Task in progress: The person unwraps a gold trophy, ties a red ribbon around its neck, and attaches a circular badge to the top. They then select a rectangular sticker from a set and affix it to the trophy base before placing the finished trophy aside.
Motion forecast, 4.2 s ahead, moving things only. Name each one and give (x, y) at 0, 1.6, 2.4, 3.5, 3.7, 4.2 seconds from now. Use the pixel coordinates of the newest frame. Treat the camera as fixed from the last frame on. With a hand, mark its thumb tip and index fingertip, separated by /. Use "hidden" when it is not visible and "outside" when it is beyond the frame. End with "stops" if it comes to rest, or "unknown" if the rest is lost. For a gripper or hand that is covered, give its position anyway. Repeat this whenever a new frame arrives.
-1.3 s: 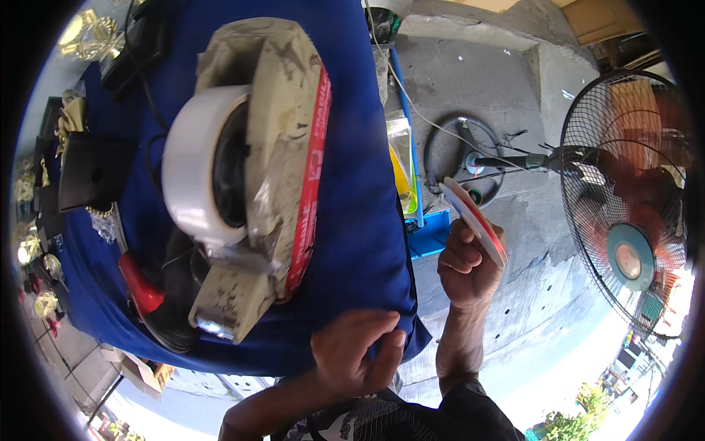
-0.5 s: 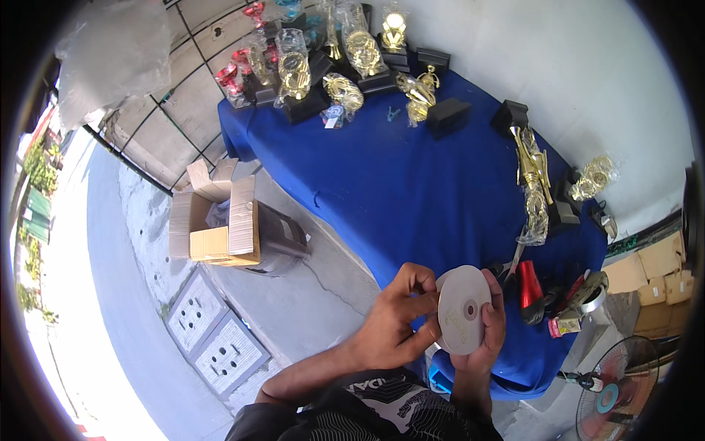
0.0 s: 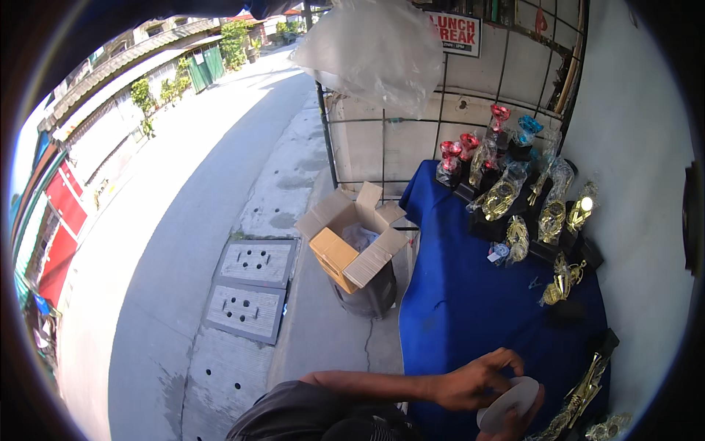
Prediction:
tall gold trophy with black base: hidden (573, 371) (622, 372) (561, 353) (551, 320) (574, 247)
clear plastic wrap: hidden (546, 389) (657, 343) (613, 326) (598, 292) (603, 194)
length of red ribbon: hidden (485, 339) (506, 332) (536, 325) stops
left hand: (498, 405)/(507, 400) (473, 271)/(476, 264) (468, 276)/(473, 262) (412, 241)/(408, 223) (479, 275)/(487, 258) (551, 293)/(565, 271)
right hand: (520, 406)/(536, 384) (570, 367)/(573, 369) (600, 372)/(608, 372) (525, 347)/(528, 348) (512, 324)/(517, 322) (566, 285)/(577, 269)

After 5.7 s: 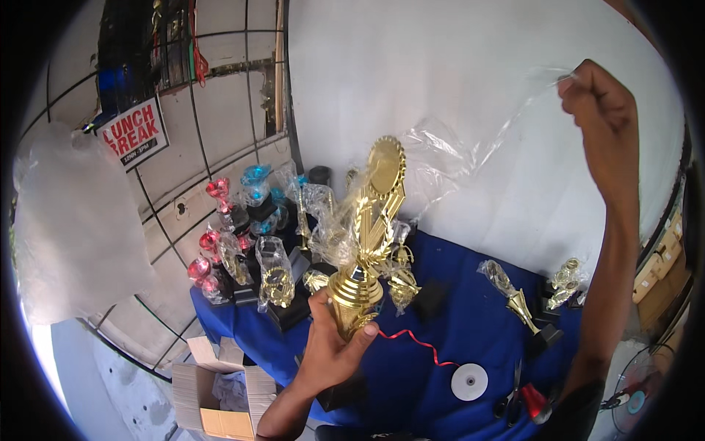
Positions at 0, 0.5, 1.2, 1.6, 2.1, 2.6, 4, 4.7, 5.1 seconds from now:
tall gold trophy with black base: (355, 295) (396, 302) (345, 295) (392, 301) (463, 354) (466, 362) (386, 306) (386, 306) (390, 335)
clear plastic wrap: (435, 165) (447, 279) (509, 264) (517, 396) (519, 359) (514, 371) (253, 364) hidden hidden
left hand: (376, 323)/(341, 281) (375, 329)/(385, 294) (367, 335)/(346, 293) (389, 324)/(406, 321) (473, 379)/(466, 344) (456, 387)/(462, 352) (254, 356)/(257, 350) (238, 365)/(237, 364) (359, 397)/(345, 365)
right hand: (557, 71)/(573, 102) (457, 282)/(450, 273) (525, 178)/(526, 191) (503, 399)/(498, 392) (498, 357)/(499, 345) (498, 368)/(499, 351) (249, 378)/(239, 350) (376, 349)/(389, 338) (378, 397)/(382, 387)

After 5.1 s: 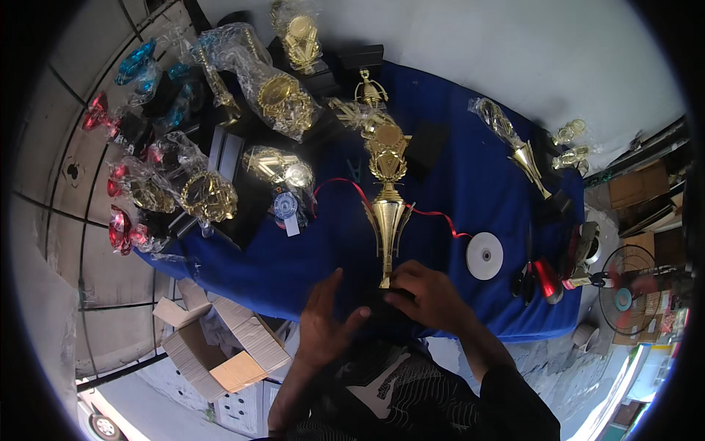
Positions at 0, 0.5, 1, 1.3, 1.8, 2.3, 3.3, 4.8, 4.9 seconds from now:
white spool of red ribbon: (485, 255) (485, 257) (516, 260) stops
tall gold trophy with black base: (388, 217) (387, 228) (461, 210) (476, 207) stops
gold trophy with plastic-covered top: (523, 157) (523, 157) (523, 157) (523, 157) (523, 157) (523, 157) (515, 159) (587, 186) (589, 182)
length of red ribbon: (357, 187) (357, 187) (357, 187) (363, 218) (362, 219) (372, 223) (398, 252) (385, 269) (378, 264)
red hair dryer: (548, 281) (548, 281) (542, 267) (542, 281) (568, 260) (563, 204) (573, 212) stops
left hand: (369, 310)/(337, 271) (406, 333)/(380, 303) (445, 283)/(433, 257) (485, 263)/(491, 232) (480, 267)/(485, 240) (489, 265)/(485, 262) (510, 288)/(511, 276) (409, 273)/(418, 265) (400, 265)/(403, 262)
right hand: (390, 301)/(391, 285) (476, 279)/(491, 240) (529, 287)/(536, 266) (519, 307)/(529, 292) (561, 275)/(578, 253) (560, 218)/(569, 197) (497, 227)/(503, 210) (554, 194)/(563, 200) (554, 195)/(564, 199)

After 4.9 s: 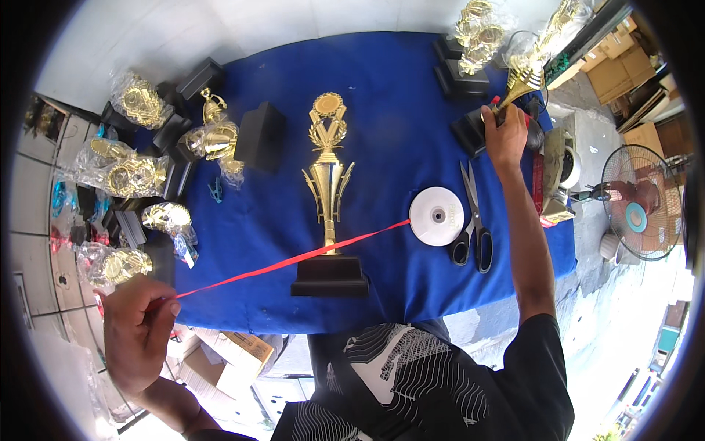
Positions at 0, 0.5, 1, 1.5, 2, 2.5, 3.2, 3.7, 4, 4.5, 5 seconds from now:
tall gold trophy with black base: (327, 181) (327, 181) (327, 181) (327, 181) (327, 181) (327, 181) (327, 181) (327, 181) (327, 181) (343, 218) (346, 212)
length of red ribbon: (295, 259) (284, 255) (279, 249) (270, 254) (219, 286) (247, 288) (213, 283) (260, 258) (216, 307) (315, 135) (299, 116)
black-handled scissors: (475, 219) (480, 230) (468, 278) (393, 264) (380, 260) (394, 238) (469, 199) (454, 192) stops
left hand: (171, 302)/(166, 300) (139, 294)/(135, 300) (134, 284)/(131, 287) (150, 299)/(143, 294) (126, 340)/(121, 336) (124, 354)/(118, 353) (264, 284)/(261, 277) (329, 316)/(323, 306) (167, 321)/(178, 314) (286, 166)/(293, 171) (261, 136)/(276, 139)
right hand: (485, 111)/(504, 110) (470, 272)/(487, 258) (471, 315)/(467, 297) (430, 292)/(409, 294) (440, 280)/(407, 279) (437, 259)/(407, 266) (464, 233)/(478, 216) (302, 257)/(296, 240) (250, 316)/(246, 318) (305, 121)/(308, 130) (341, 106)/(324, 110)

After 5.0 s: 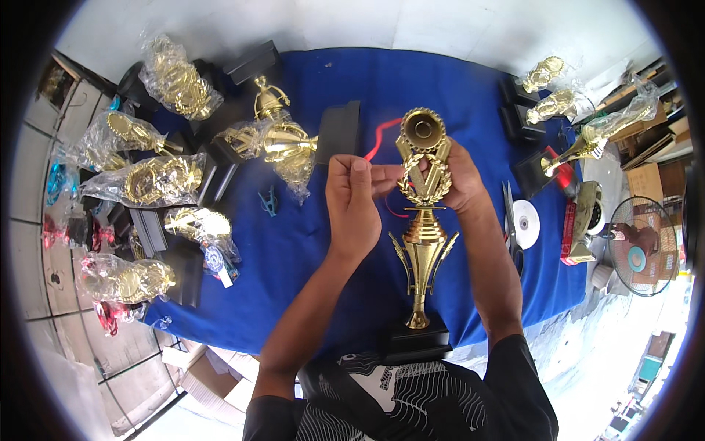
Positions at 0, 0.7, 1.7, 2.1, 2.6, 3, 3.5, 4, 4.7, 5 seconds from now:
tall gold trophy with black base: (423, 245) (419, 233) (393, 243) stops
length of red ribbon: (380, 135) (376, 224) (375, 209) (385, 208) (397, 181) (393, 198) (395, 207) (394, 209) (380, 207) (384, 207)
left hand: (358, 154)/(367, 159) (293, 240)/(307, 246) (289, 221)/(292, 230) (359, 230)/(353, 236) (385, 198)/(386, 189) (390, 210)/(388, 214) (388, 205)/(384, 209) (381, 210)/(383, 208) (346, 218)/(344, 196) (367, 209)/(363, 203)
right hand: (430, 135)/(412, 135) (430, 186)/(426, 182) (445, 195)/(441, 205) (422, 202)/(401, 205) (396, 198)/(392, 203) (398, 179)/(393, 172) (398, 213)/(405, 214) (410, 227)/(402, 217) (432, 206)/(428, 197) (407, 206)/(410, 205)

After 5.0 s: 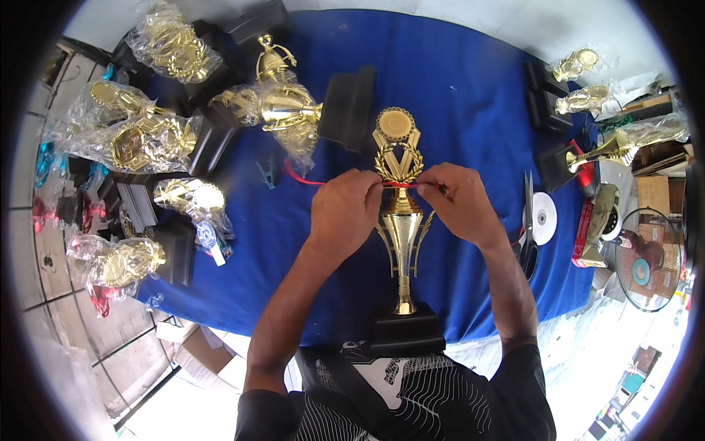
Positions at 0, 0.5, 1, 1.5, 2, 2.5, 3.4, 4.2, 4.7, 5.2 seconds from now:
length of red ribbon: (397, 185) (387, 188) (400, 179) (408, 178) (408, 183) (403, 184) (411, 174) (421, 176) (417, 157) hidden
left hand: (377, 186)/(374, 179) (374, 183)/(368, 185) (386, 191)/(394, 184) (387, 180)/(394, 172) (382, 182)/(379, 179) (384, 184)/(381, 181) (405, 188)/(412, 181) (417, 185)/(417, 176) (424, 186)/(419, 179) (435, 188)/(429, 178)
right hand: (422, 186)/(425, 185) (405, 184)/(402, 190) (410, 178)/(399, 175) (432, 159)/(406, 178) (432, 188)/(434, 188) (427, 186)/(429, 192) (424, 179)/(421, 176) (429, 168)/(428, 162) (435, 180)/(427, 174) (441, 182)/(441, 178)

